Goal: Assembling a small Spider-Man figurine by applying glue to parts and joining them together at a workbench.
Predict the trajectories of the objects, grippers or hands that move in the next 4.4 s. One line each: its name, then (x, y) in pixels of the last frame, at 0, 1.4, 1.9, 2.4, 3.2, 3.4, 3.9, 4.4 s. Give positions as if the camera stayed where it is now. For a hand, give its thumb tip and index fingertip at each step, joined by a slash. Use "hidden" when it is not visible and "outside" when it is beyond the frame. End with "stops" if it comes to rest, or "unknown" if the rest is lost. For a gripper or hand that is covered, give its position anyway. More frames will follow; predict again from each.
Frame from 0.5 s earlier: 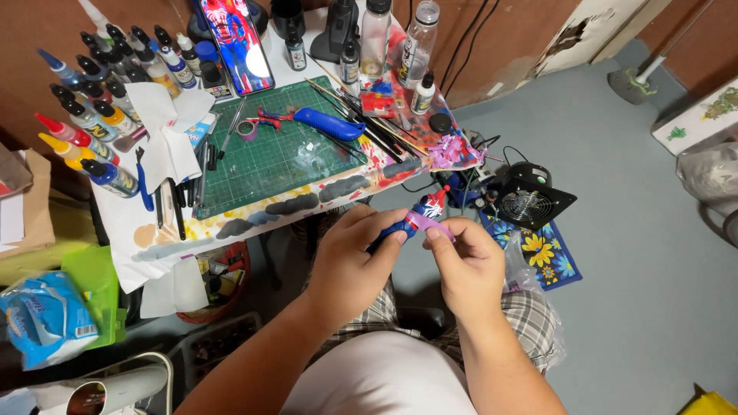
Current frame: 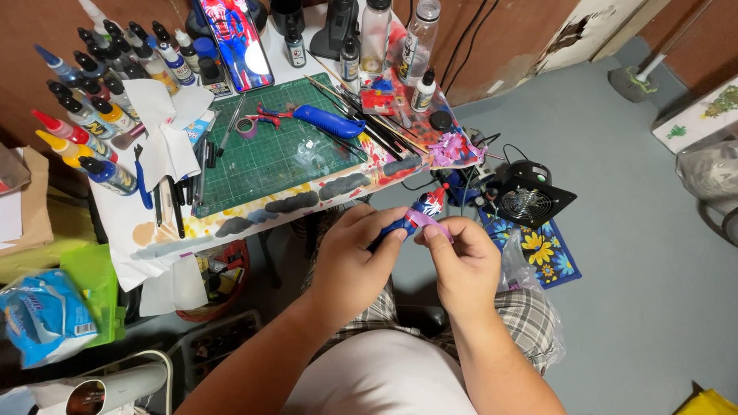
red and blue Spider-Man figurine: (411, 221) (415, 226) (416, 227) (416, 221) (418, 232) (418, 230) (414, 229) (418, 238)
strip of purple masking tape: (429, 224) (430, 221) (431, 221) (430, 222) (422, 236) (418, 237) (415, 237) (426, 235)
left hand: (395, 226)/(402, 208) (404, 229)/(407, 211) (406, 232)/(406, 214) (403, 230)/(404, 207) (413, 235)/(418, 227) (412, 238)/(415, 229) (412, 237)/(418, 231) (418, 245)/(424, 230)
right hand: (429, 225)/(429, 237) (433, 223)/(434, 233) (435, 222)/(434, 230) (433, 224)/(432, 235) (428, 236)/(430, 248) (422, 244)/(426, 252) (419, 241)/(421, 252) (430, 230)/(433, 244)

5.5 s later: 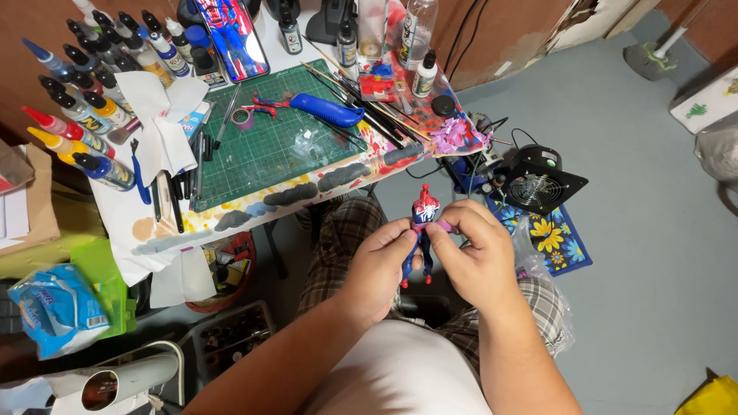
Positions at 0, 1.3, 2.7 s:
red and blue Spider-Man figurine: (422, 229) (421, 231) (408, 225)
left hand: (416, 232)/(427, 221) (421, 232)/(427, 227) (408, 241)/(415, 242)
right hand: (431, 222)/(440, 234) (428, 225)/(428, 232) (429, 241)/(442, 234)

